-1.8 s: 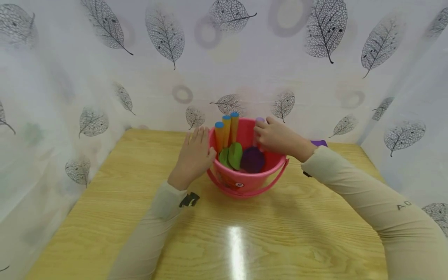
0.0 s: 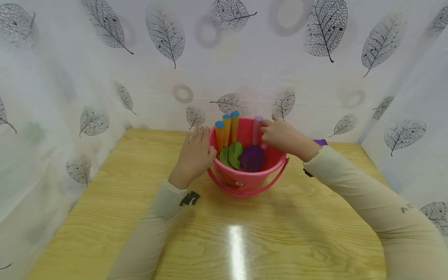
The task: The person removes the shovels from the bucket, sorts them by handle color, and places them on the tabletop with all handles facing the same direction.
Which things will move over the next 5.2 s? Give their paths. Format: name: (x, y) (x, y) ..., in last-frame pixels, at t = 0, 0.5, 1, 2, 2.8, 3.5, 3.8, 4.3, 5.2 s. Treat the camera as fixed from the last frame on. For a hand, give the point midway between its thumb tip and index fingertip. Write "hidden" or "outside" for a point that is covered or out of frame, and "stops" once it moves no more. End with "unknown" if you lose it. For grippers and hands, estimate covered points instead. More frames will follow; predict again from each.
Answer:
purple toy shovel with pink handle: (260, 150) (261, 147) (261, 143) (266, 134) (282, 119) (311, 115) (322, 116) (334, 121) (350, 136)
right hand: (264, 145) (270, 139) (275, 134) (280, 129) (298, 120) (324, 120) (335, 122) (344, 127) (360, 143)

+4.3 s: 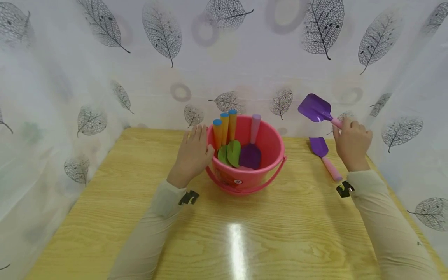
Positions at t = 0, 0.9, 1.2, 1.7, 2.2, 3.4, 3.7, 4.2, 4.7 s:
purple toy shovel with pink handle: (331, 119) (347, 133) (349, 136) (351, 143) (352, 149) (348, 155) (347, 155) stops
right hand: (342, 124) (358, 140) (360, 144) (361, 151) (362, 157) (356, 159) (352, 159) (350, 160) (349, 161)

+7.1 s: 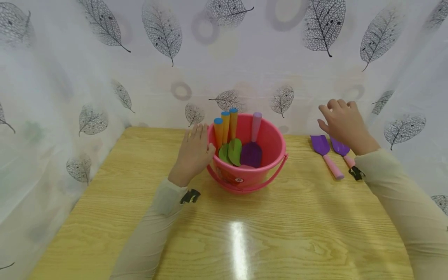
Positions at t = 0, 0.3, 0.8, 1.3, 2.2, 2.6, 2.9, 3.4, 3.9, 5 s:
purple toy shovel with pink handle: (253, 142) (253, 142) (253, 142) (253, 142) (253, 142) (254, 143) (255, 142) (256, 138) (257, 131) (267, 112)
right hand: (322, 114) (304, 110) (274, 116) (254, 125) (250, 137) (253, 140) (254, 139) (256, 134) (262, 123) (281, 107)

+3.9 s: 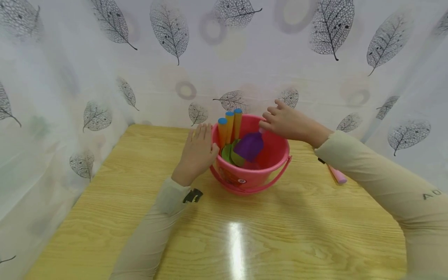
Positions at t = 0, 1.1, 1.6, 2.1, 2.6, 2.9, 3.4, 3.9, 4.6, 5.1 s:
purple toy shovel with pink handle: (260, 132) (272, 114) (282, 109) (293, 110) (298, 115) (303, 115) (305, 123) (310, 130) (315, 135) (323, 139)
right hand: (267, 125) (287, 109) (295, 108) (305, 113) (310, 119) (315, 122) (317, 130) (320, 139) (325, 144) (333, 146)

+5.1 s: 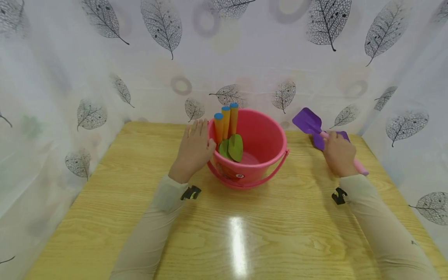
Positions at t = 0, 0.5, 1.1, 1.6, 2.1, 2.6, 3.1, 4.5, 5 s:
purple toy shovel with pink handle: (321, 132) (330, 132) (345, 132) (352, 133) (362, 137) (368, 140) (373, 145) (369, 148) (368, 148)
right hand: (330, 140) (341, 143) (354, 143) (363, 143) (373, 145) (380, 150) (384, 156) (378, 162) (375, 159)

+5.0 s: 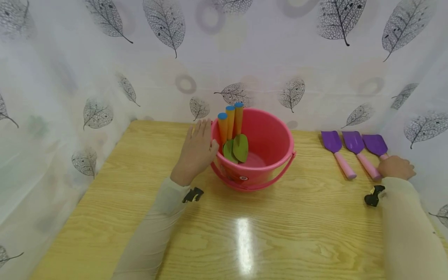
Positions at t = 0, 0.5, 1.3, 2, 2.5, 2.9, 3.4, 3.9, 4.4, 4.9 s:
purple toy shovel with pink handle: (384, 156) (381, 153) (376, 150) stops

